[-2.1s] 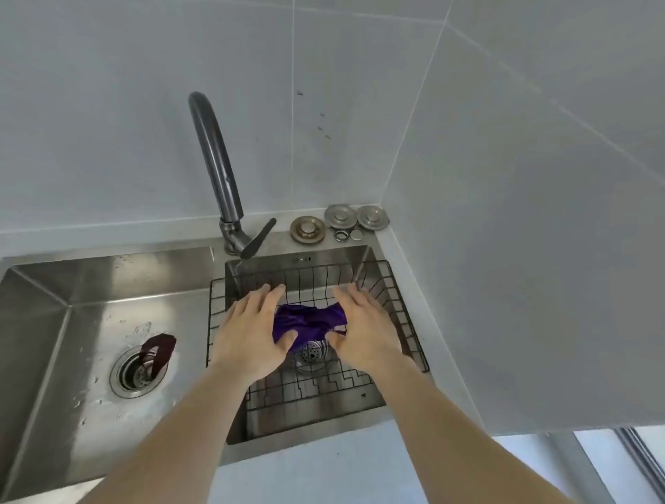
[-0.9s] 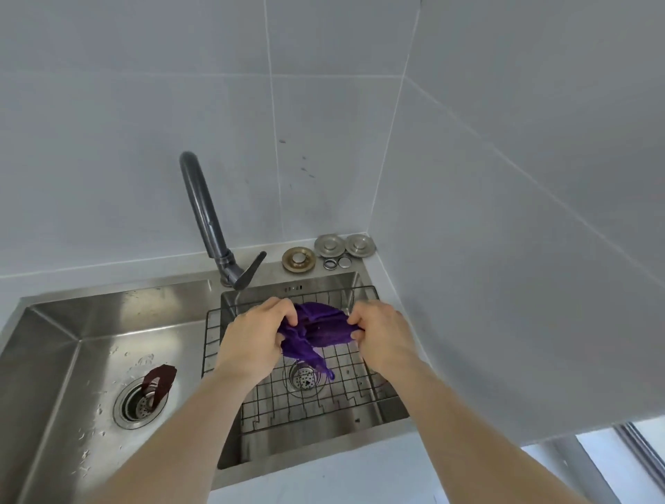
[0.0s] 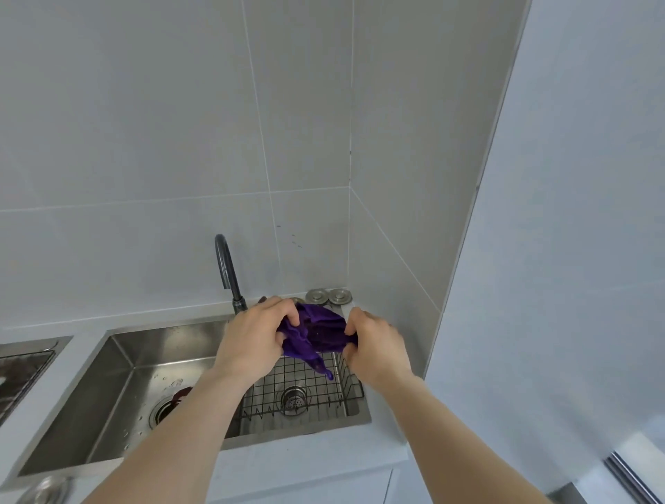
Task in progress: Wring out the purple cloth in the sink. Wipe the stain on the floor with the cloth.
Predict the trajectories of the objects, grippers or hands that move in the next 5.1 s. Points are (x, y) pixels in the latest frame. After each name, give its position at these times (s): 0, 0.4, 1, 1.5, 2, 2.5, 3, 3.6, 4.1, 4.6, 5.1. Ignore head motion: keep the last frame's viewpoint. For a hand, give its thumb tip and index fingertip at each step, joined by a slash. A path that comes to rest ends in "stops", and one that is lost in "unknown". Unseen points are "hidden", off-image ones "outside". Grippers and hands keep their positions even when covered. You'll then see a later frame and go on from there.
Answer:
purple cloth: (314, 333) (273, 413) outside outside outside outside outside outside outside outside outside
left hand: (280, 334)/(297, 322) (234, 414)/(249, 403) outside outside outside outside outside outside stops
right hand: (356, 345)/(350, 333) (325, 418)/(318, 405) outside outside outside outside outside outside outside outside outside

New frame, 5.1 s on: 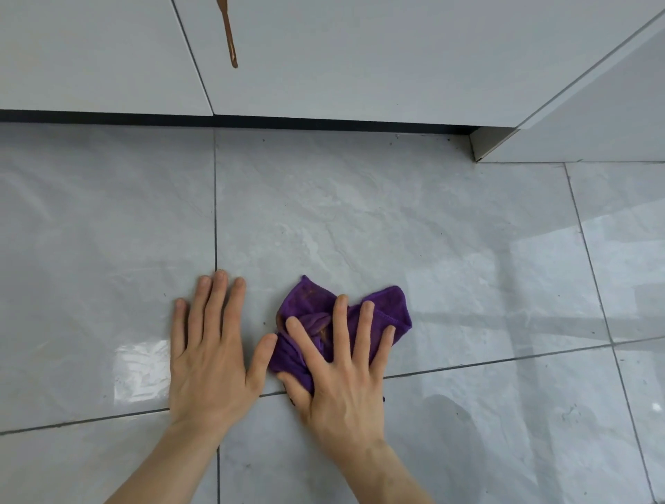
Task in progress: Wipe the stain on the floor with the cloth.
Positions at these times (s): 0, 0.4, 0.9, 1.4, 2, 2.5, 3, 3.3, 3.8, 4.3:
purple cloth: (332, 330) (392, 266) (363, 341) (401, 280) (289, 310) (321, 356) (439, 323) (356, 343) (370, 346) (317, 369)
left hand: (268, 328)/(234, 281) (266, 329)/(233, 282) (268, 328)/(233, 282) (267, 330)/(232, 282) (258, 335)/(226, 287) (272, 337)/(245, 284) (269, 332)/(245, 284) (267, 333)/(245, 284) (268, 336)/(245, 284) (255, 332)/(246, 285)
right hand: (282, 366)/(298, 315) (349, 285)/(371, 241) (312, 372)/(337, 325) (362, 289)/(389, 253) (259, 351)/(262, 303) (285, 403)/(291, 349) (402, 341)/(430, 302) (304, 373)/(329, 325) (337, 381)/(345, 334) (263, 411)/(273, 359)

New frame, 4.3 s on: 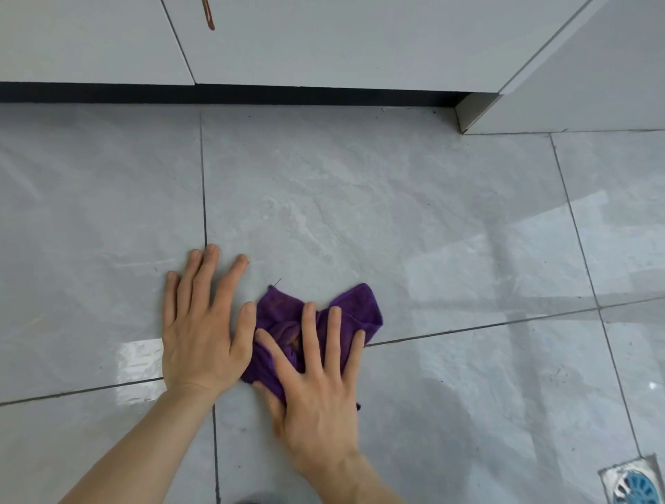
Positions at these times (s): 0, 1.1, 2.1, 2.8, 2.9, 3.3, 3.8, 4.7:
purple cloth: (309, 337) (338, 318) (373, 265) (318, 310) (291, 332) (248, 405) (254, 383) (276, 219)
left hand: (246, 302)/(236, 257) (244, 306)/(237, 257) (254, 317)/(238, 271) (285, 345)/(290, 278) (266, 351)/(282, 288) (209, 340)/(193, 295) stops
right hand: (257, 377)/(265, 327) (315, 349)/(315, 313) (359, 283)/(359, 250) (319, 339)/(329, 297) (298, 361)/(294, 316) (232, 473)/(209, 422) (236, 422)/(230, 379) (259, 240)/(259, 211)

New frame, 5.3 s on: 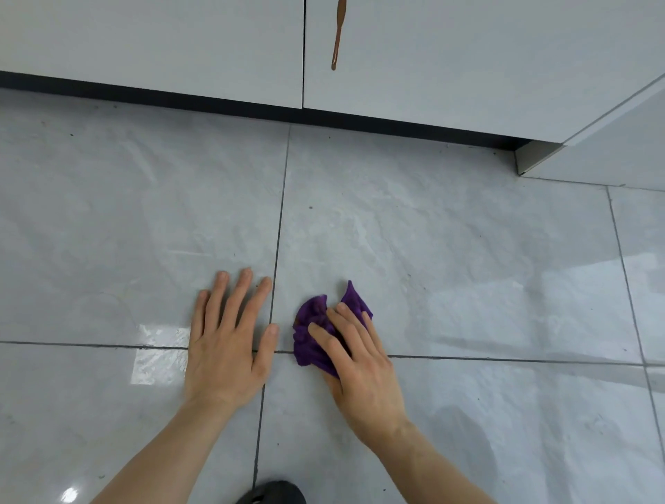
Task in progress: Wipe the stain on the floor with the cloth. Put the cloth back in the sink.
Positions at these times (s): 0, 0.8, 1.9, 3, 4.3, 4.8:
purple cloth: (329, 330) (393, 390) hidden hidden hidden hidden
left hand: (269, 326)/(262, 281) (391, 434)/(389, 379) unknown
right hand: (324, 359)/(316, 326) (394, 422)/(397, 377) unknown

